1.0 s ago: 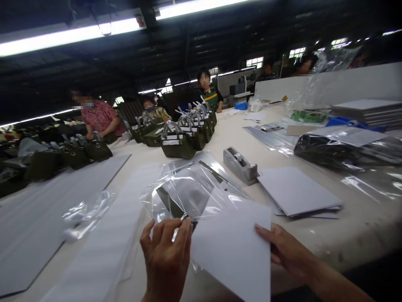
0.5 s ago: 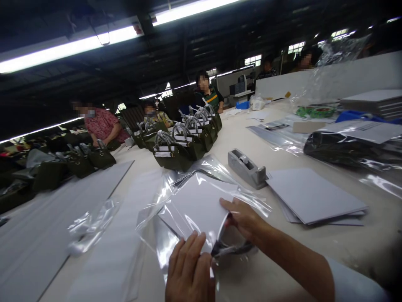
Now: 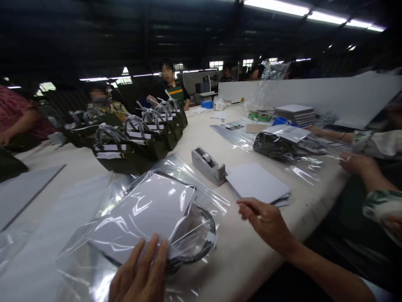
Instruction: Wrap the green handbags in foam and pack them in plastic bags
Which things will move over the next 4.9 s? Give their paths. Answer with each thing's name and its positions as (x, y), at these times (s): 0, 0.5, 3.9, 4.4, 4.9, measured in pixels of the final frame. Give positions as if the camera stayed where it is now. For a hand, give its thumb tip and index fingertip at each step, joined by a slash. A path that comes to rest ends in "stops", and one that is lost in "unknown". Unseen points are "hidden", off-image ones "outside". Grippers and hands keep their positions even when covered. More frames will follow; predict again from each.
green handbag wrapped in foam: (154, 226) (154, 226) (148, 217) stops
clear printed plastic bag: (144, 231) (144, 231) (152, 237) stops
white cardboard sheet: (146, 216) (146, 216) (132, 201) stops
white cardboard sheet with brown back: (258, 183) (257, 180) outside (201, 268) (197, 285)
left hand: (158, 267)/(167, 244) (185, 265)/(178, 236) (151, 229)/(151, 210) (151, 230)/(152, 211) (151, 233)/(153, 213)
right hand: (234, 206)/(232, 201) (243, 196)/(248, 185) outside outside/(221, 296) unknown

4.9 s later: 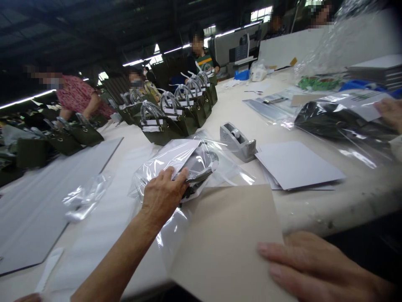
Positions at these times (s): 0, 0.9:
white cardboard sheet with brown back: (219, 217) (209, 235)

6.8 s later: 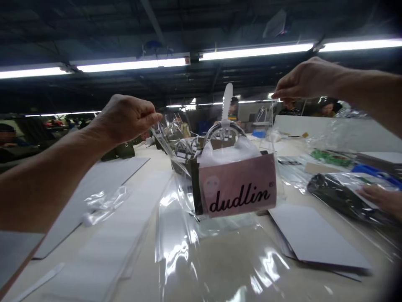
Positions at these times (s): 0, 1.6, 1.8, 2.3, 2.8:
green handbag wrapped in foam: (231, 178) (274, 169) stops
clear printed plastic bag: (223, 168) (274, 164) stops
clear printed plastic bag: (220, 260) (220, 260) (195, 208) (200, 202) (198, 191)
right hand: (278, 88)/(286, 90) (259, 280)/(238, 252) (242, 269)/(227, 248) (214, 191)/(210, 184) (204, 166)/(206, 167)

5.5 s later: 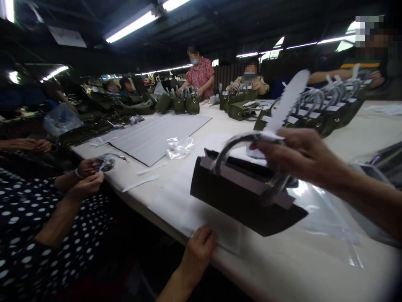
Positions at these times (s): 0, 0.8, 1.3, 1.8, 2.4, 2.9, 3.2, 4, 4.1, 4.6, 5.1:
green handbag with wrapped handles: (242, 197) (224, 186) (224, 186) (224, 186) (224, 186) (224, 186) (224, 186) (221, 199) (218, 192) (243, 201) (300, 231)
white foam strip: (201, 168) (201, 168) (204, 149) (206, 135) (216, 139) (220, 151) (221, 158) (233, 205) (234, 210) (240, 152) (301, 166)
right hand: (261, 148)/(268, 159) (265, 118)/(245, 134) unknown

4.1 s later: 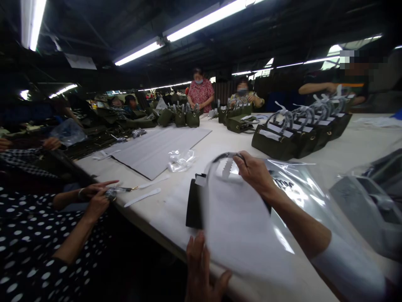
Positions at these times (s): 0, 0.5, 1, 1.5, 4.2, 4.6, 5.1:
green handbag with wrapped handles: (223, 208) (247, 217) (305, 249) (304, 238) (284, 238) stops
white foam strip: (239, 226) (243, 167) (306, 180) (303, 185) (297, 231) (299, 227) (305, 225)
piece of clear tape: hidden hidden hidden hidden outside (394, 258) (358, 267)
left hand: (219, 268)/(215, 251) (227, 244)/(229, 245) (310, 259)/(302, 262) (317, 234)/(311, 228) (340, 290)/(351, 280) (337, 285)/(356, 279) (336, 292)/(366, 289)
right hand: (235, 159)/(235, 162) (260, 146)/(257, 154) unknown

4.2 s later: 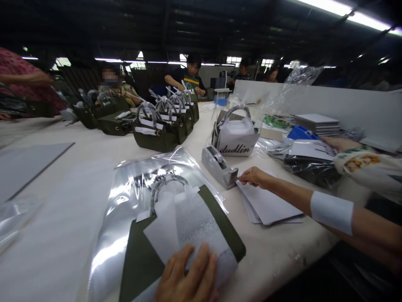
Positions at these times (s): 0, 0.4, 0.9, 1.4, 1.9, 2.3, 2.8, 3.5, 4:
green handbag with wrapped handles: (179, 247) (179, 247) (179, 247) (179, 247) (179, 247) (180, 256) (177, 243) (171, 232) (171, 232)
white foam strip: (188, 226) (184, 228) (186, 221) (185, 225) (191, 228) (174, 223) (174, 210) (180, 207) (183, 205)
piece of clear tape: (236, 179) (222, 226) (214, 249) (219, 266) hidden hidden hidden hidden hidden
left hand: (212, 286)/(215, 260) (209, 284)/(215, 261) (212, 286)/(222, 261) (210, 286)/(221, 249) (216, 297)/(237, 277) outside (153, 215)/(168, 191) (158, 202)/(156, 202) (161, 212)/(165, 196)
right hand: (238, 176)/(241, 181) (229, 227)/(228, 236) (216, 246)/(222, 258) (224, 265)/(230, 246) (248, 240)/(243, 237) (170, 245)/(175, 209) (178, 221)/(171, 218) (181, 231)/(169, 208) (195, 207)/(191, 193)

